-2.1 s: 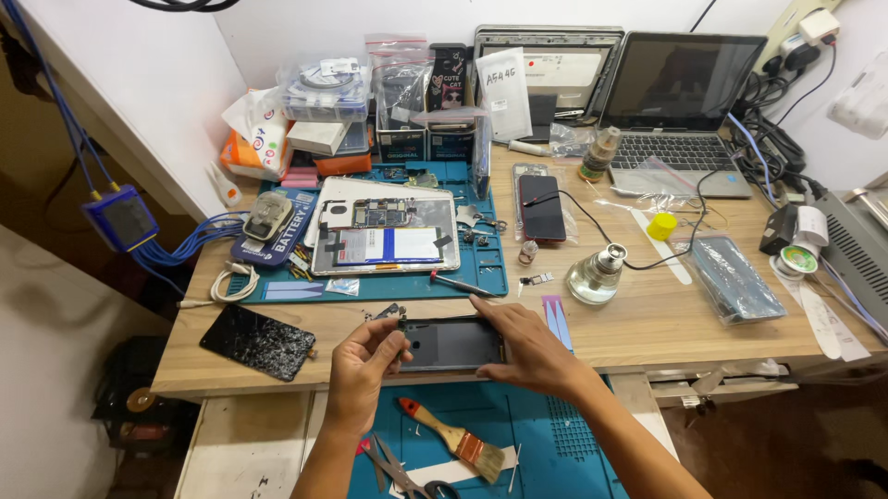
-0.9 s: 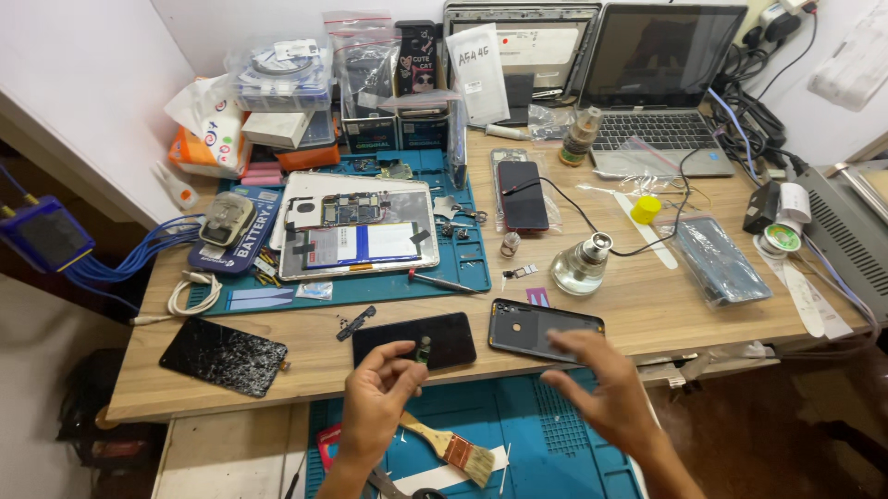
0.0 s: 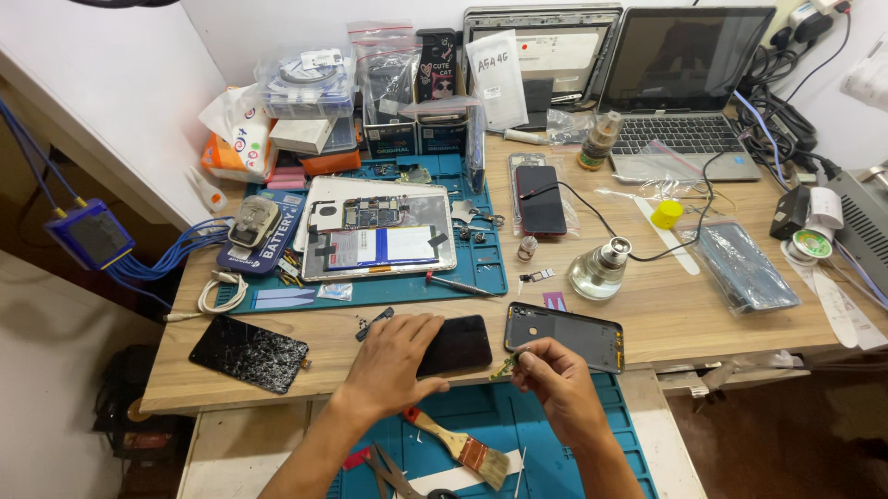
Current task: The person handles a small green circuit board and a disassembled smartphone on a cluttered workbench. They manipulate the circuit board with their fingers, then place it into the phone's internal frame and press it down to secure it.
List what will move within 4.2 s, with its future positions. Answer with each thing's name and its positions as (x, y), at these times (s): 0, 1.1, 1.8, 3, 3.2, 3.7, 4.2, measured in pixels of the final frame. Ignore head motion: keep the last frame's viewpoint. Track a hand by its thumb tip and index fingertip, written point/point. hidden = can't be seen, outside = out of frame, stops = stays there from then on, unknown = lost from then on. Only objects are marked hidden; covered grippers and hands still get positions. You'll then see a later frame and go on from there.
opened smartphone with white battery: (438, 345) (444, 373) (413, 345) (435, 385) (422, 374) (438, 373) (446, 378)
small green circuit board: (505, 367) (524, 357) (465, 366) (473, 345) (490, 336) (481, 415) (496, 400)
left hand: (448, 388)/(442, 319) (404, 347)/(460, 342) (375, 380)/(391, 323) (433, 365)/(436, 338) (419, 362)/(393, 319) (454, 400)/(410, 357) (464, 424)/(428, 375)
right hand: (523, 357)/(518, 357) (548, 349)/(541, 347) (483, 352)/(481, 355) (491, 342)/(484, 339) (512, 332)/(505, 327) (491, 415)/(484, 412) (502, 400)/(494, 395)

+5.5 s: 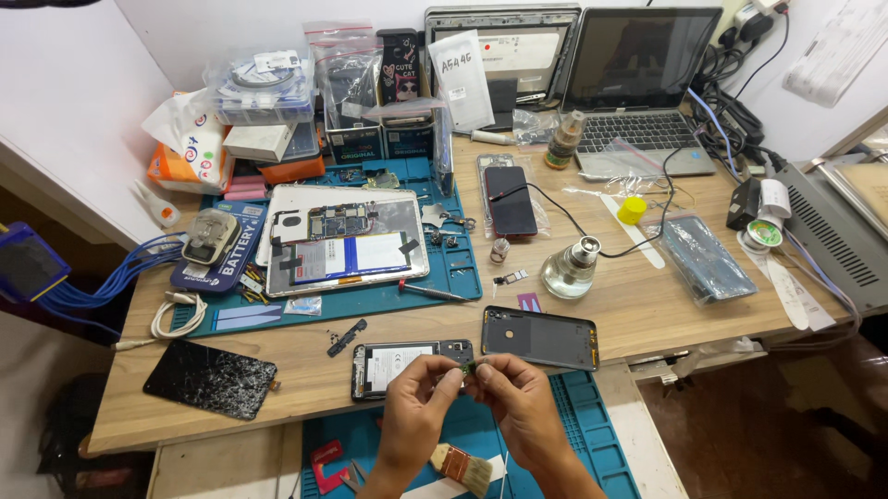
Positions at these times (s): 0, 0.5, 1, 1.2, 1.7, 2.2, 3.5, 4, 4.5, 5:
small green circuit board: (468, 370) (455, 364) (450, 366) (431, 364) (429, 363) (432, 364) (438, 366) (448, 374) stops
tiny black phone component: (499, 280) (499, 280) (499, 280) (499, 280) hidden hidden (464, 359) (459, 372) stops
left hand: (459, 371)/(462, 373) (448, 370)/(453, 358) (441, 372)/(441, 357) (431, 370)/(430, 355) (428, 371)/(427, 354) (429, 371)/(429, 355) (431, 374)/(429, 359) (435, 375)/(448, 371) (442, 382)/(452, 371) (442, 379)/(448, 370)
right hand: (481, 370)/(474, 367) (477, 363)/(469, 348) (478, 363)/(469, 350) (519, 332)/(517, 315) (506, 283)/(498, 269) (499, 279)/(504, 272) (478, 359)/(477, 359) (463, 380)/(474, 353) (456, 383)/(464, 358) (468, 375)/(467, 370)

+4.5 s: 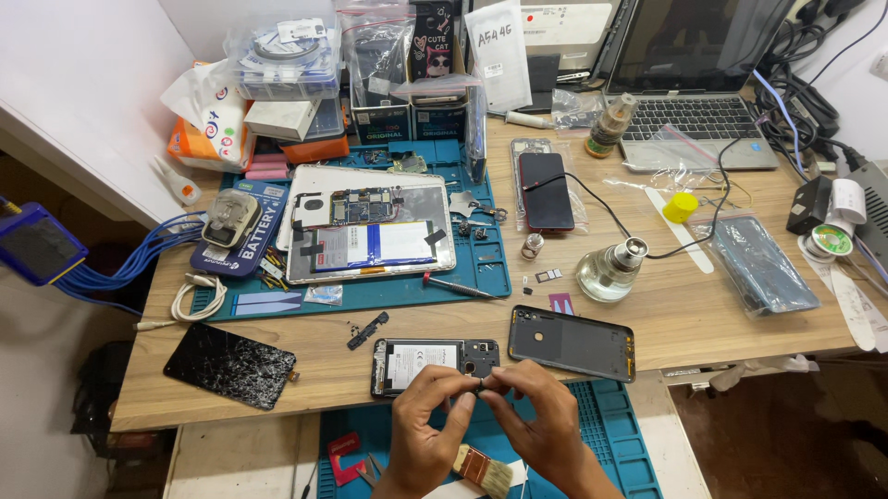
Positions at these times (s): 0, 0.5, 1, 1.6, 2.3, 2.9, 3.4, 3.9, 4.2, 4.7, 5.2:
right hand: (483, 396)/(494, 372) (497, 388)/(496, 383) (485, 393)/(485, 383) (495, 383)/(498, 390) (483, 392)/(486, 394) (478, 393)/(482, 393) (488, 385)/(487, 388) (488, 386)/(488, 388) (489, 389)/(491, 396) (483, 389)/(482, 389) (479, 392)/(470, 384)

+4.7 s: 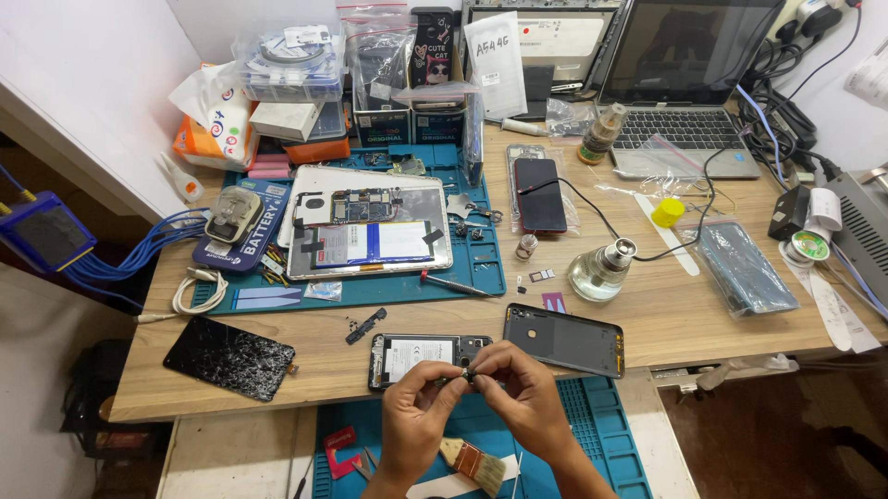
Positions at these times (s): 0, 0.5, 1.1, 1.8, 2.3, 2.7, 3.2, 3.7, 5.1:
left hand: (465, 384)/(464, 373) (459, 379)/(460, 370) (467, 385)/(468, 371) (460, 372)/(458, 360) (457, 370)/(461, 361) (455, 370)/(451, 350) (455, 381)/(460, 357) (457, 384)/(461, 366) (451, 383)/(469, 386)
right hand: (478, 378)/(478, 378) (474, 380)/(466, 373) (479, 375)/(470, 366) (478, 361)/(472, 346) (468, 371)/(467, 342) (474, 376)/(482, 354) (478, 394)/(487, 397) (471, 389)/(485, 395) (481, 391)/(510, 329)

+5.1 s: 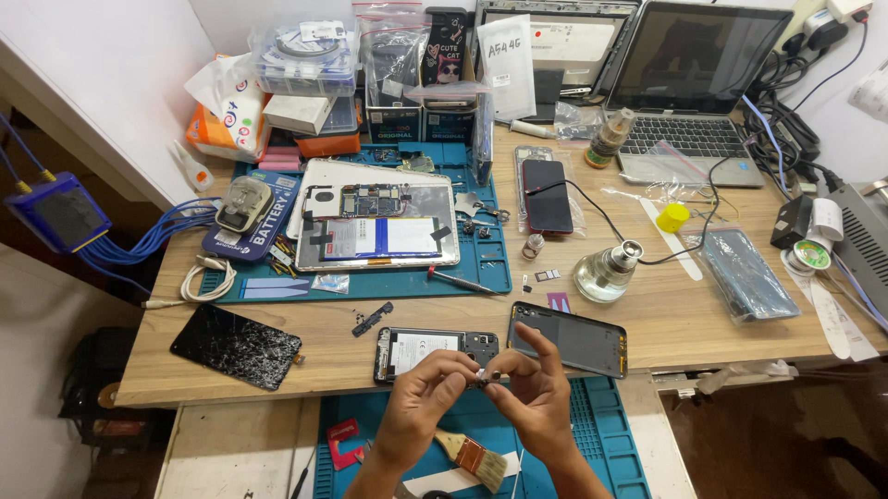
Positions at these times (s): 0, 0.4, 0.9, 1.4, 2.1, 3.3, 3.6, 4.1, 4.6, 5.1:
small green circuit board: (486, 377) (480, 380) (477, 376) (477, 374) (483, 371) (477, 375) (468, 370) (459, 368) (474, 377) (470, 370)
left hand: (461, 375)/(478, 379) (465, 382)/(471, 383) (461, 376)/(466, 379) (471, 387)/(481, 365) (479, 382)/(479, 373) (465, 376)/(471, 354) (463, 379)/(458, 354) (464, 375)/(455, 361) (481, 386)/(475, 375) (474, 378)/(467, 370)
right hand: (489, 385)/(520, 324) (482, 386)/(507, 324) (479, 385)/(495, 323) (483, 380)/(495, 325) (492, 372)/(493, 357) (490, 383)/(491, 378) (496, 376)/(505, 335) (493, 372)/(483, 339) (491, 368)/(488, 361) (492, 369)/(486, 358)

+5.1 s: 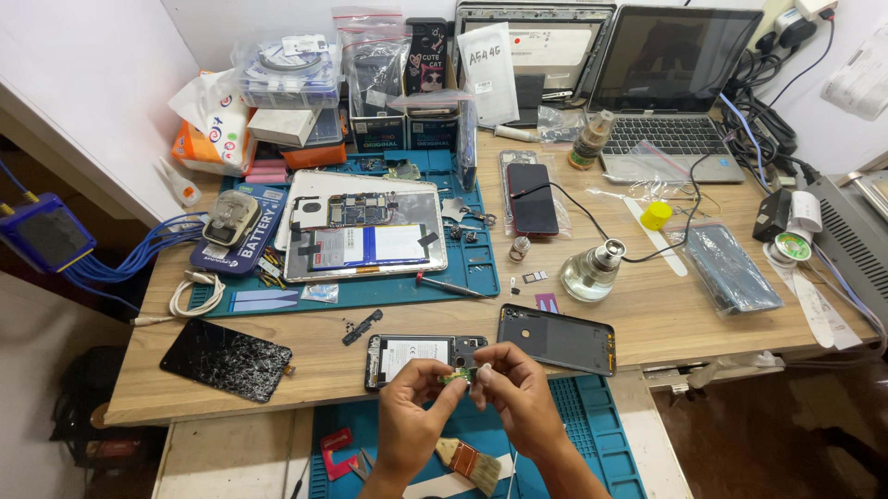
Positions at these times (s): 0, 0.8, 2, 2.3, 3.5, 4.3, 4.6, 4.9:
small green circuit board: (458, 374) (462, 378) (460, 394) (463, 393) (464, 392) (463, 368) (457, 367) (458, 373)
left hand: (462, 382)/(455, 374) (456, 377)/(459, 379) (459, 375)/(464, 381) (453, 371)/(463, 386) (459, 378)/(462, 388) (446, 376)/(459, 354) (449, 374)/(443, 346) (440, 369)/(424, 343)
right hand: (480, 372)/(474, 361) (468, 378)/(465, 355) (470, 376)/(473, 390) (470, 375)/(473, 389) (479, 368)/(468, 385) (476, 374)/(478, 371) (468, 385)/(467, 378) (457, 389)/(462, 380)

